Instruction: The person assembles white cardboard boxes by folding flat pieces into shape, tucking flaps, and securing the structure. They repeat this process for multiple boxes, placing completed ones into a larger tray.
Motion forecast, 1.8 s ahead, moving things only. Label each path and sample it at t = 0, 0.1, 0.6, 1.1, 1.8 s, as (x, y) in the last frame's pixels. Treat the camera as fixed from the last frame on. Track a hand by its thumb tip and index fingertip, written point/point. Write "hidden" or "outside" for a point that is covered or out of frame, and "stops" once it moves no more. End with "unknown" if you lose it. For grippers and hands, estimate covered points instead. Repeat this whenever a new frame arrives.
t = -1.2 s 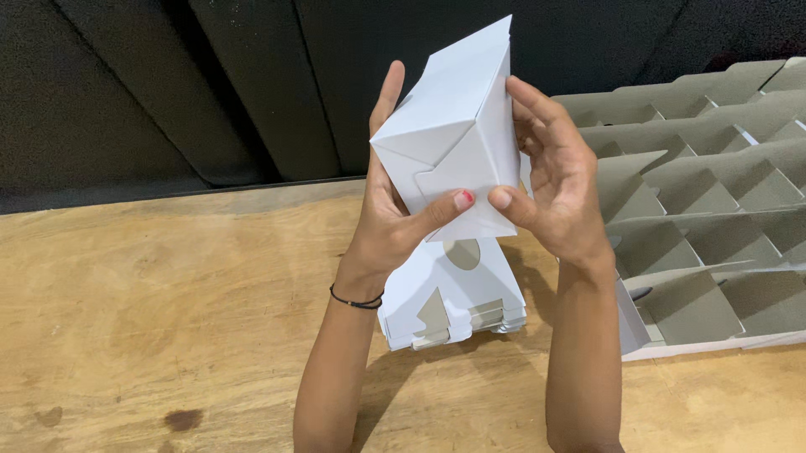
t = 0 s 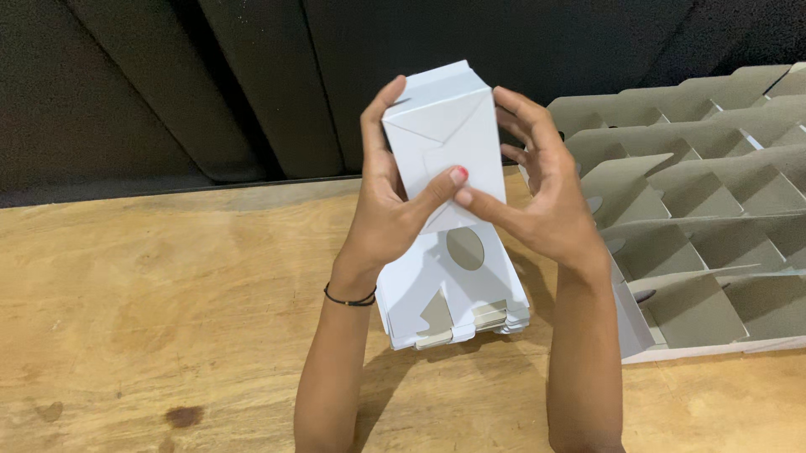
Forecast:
white cardboard box: (443, 148) (459, 151) (458, 170) (460, 166) (463, 177)
left hand: (457, 169)/(396, 84) (459, 172)/(412, 88) (452, 171)/(433, 99) (459, 175)/(439, 104) (463, 176)/(444, 104)
right hand: (462, 187)/(498, 93) (453, 199)/(492, 96) (462, 193)/(477, 155) (489, 184)/(513, 169) (483, 204)/(499, 172)

